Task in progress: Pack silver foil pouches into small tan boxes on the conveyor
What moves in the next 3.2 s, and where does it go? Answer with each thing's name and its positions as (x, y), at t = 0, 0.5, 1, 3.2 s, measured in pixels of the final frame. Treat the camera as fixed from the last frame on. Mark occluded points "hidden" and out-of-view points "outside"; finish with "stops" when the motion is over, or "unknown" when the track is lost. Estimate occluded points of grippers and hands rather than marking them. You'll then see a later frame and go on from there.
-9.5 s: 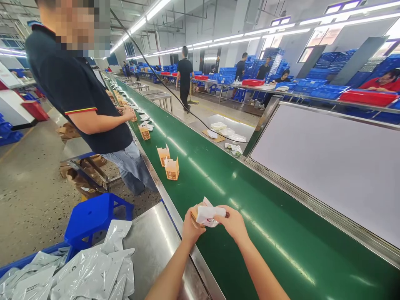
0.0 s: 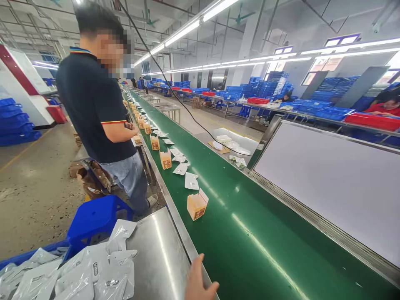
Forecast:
small tan box: (197, 206) (192, 210) (186, 214) hidden
small tan box: (166, 160) (166, 160) (166, 160) (187, 189)
silver foil pouch: (181, 168) (181, 168) (181, 168) (212, 197)

